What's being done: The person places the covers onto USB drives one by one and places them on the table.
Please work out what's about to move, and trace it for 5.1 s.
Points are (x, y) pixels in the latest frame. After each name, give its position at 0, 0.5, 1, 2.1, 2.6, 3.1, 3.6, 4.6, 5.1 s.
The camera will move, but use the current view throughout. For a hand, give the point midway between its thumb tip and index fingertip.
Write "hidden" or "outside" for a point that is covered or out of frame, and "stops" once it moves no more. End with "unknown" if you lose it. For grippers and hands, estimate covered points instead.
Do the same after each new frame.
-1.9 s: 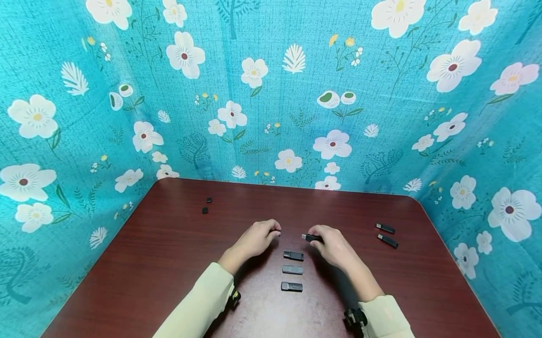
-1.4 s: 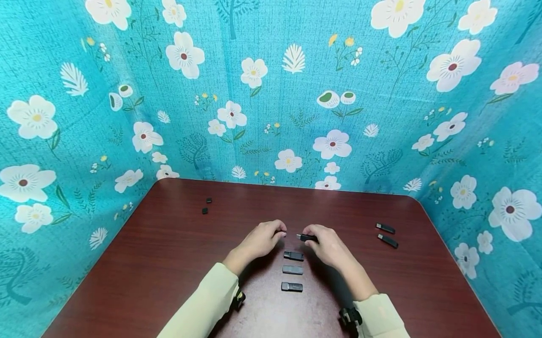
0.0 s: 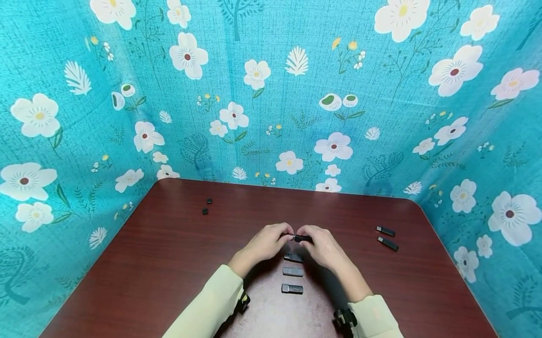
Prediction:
left hand: (297, 237) (298, 237) (297, 236) (294, 239) (292, 240) (293, 240) (274, 227) (233, 218) (218, 214)
right hand: (303, 240) (302, 239) (300, 238) (300, 240) (302, 241) (302, 242) (317, 238) (353, 239) (373, 243)

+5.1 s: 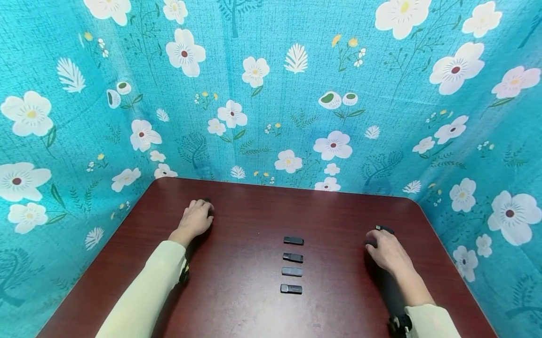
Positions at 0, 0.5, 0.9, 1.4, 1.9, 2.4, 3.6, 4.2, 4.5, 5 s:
black USB drive: (386, 243) (384, 243) (385, 243) (385, 241) (385, 242) (384, 244) (361, 237) (351, 235) (343, 234) (334, 232)
small black USB cap: hidden (203, 212) (202, 211) (200, 210) (200, 212) (202, 212) (225, 216) (240, 219) (247, 221) (256, 222)
left hand: (216, 213) (209, 212) (207, 213) (205, 211) (205, 212) (207, 212) (233, 218) (247, 222) (254, 223) (264, 224)
right hand: (373, 243) (387, 244) (391, 245) (393, 244) (394, 243) (390, 246) (364, 239) (354, 237) (346, 235) (336, 233)

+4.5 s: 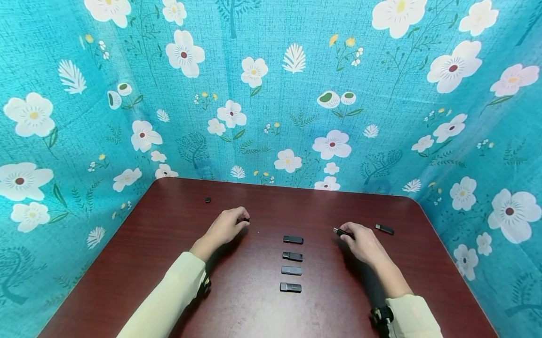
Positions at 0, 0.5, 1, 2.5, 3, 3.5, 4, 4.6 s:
black USB drive: (342, 233) (333, 231) (324, 230) (303, 231) (301, 230) (300, 232) (299, 229) (296, 226)
small black USB cap: (246, 220) (256, 221) (267, 223) (286, 228) (289, 230) (291, 231) (290, 228) (288, 225)
left hand: (253, 222) (264, 223) (274, 225) (294, 230) (297, 231) (298, 232) (299, 230) (296, 227)
right hand: (346, 234) (336, 232) (327, 232) (305, 233) (305, 233) (303, 233) (302, 231) (304, 227)

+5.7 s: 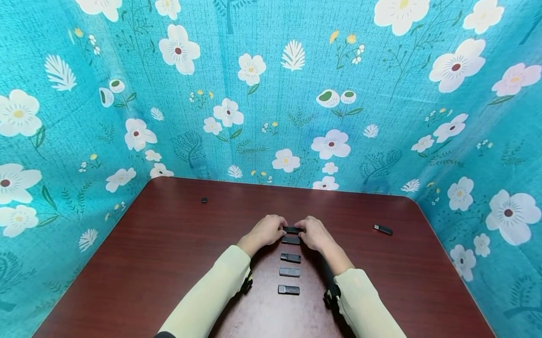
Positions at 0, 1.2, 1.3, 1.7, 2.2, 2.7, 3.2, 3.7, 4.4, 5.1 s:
black USB drive: (384, 230) (384, 230) (384, 230) (384, 230) (384, 230) (378, 226) (382, 227) (380, 225) (354, 228) (335, 247)
small black USB cap: (204, 200) (204, 200) (204, 200) (204, 200) (205, 200) (206, 200) (206, 200) (206, 200) (235, 217) (255, 241)
left hand: (291, 230) (254, 212) (250, 211) (237, 208) (224, 204) (214, 200) (209, 201) (209, 202) (242, 220) (262, 244)
right hand: (302, 231) (331, 220) (334, 220) (343, 221) (357, 222) (379, 225) (388, 229) (386, 227) (358, 229) (339, 250)

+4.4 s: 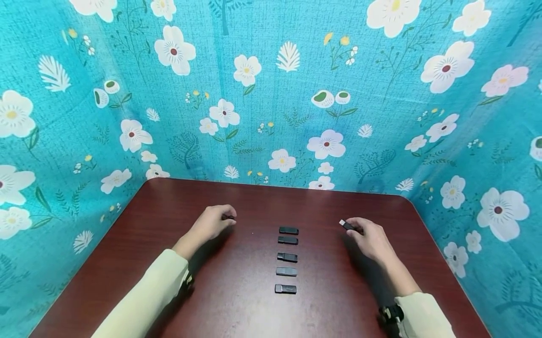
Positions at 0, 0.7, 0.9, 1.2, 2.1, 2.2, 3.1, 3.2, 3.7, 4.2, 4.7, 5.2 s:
black USB drive: (349, 226) (331, 246) (326, 251) (318, 261) (301, 274) (300, 275) (298, 280) (297, 280) (296, 282) (293, 287) (292, 306) (290, 312)
small black USB cap: (231, 217) (252, 240) (257, 247) (266, 257) (278, 272) (279, 272) (284, 276) (285, 277) (288, 279) (286, 286) (283, 305) (283, 311)
left hand: (239, 220) (259, 243) (264, 251) (273, 261) (285, 275) (286, 276) (291, 279) (291, 281) (294, 283) (293, 291) (289, 308) (286, 315)
right hand: (353, 227) (335, 248) (330, 255) (321, 262) (305, 276) (304, 277) (301, 281) (300, 281) (298, 283) (294, 289) (294, 310) (296, 317)

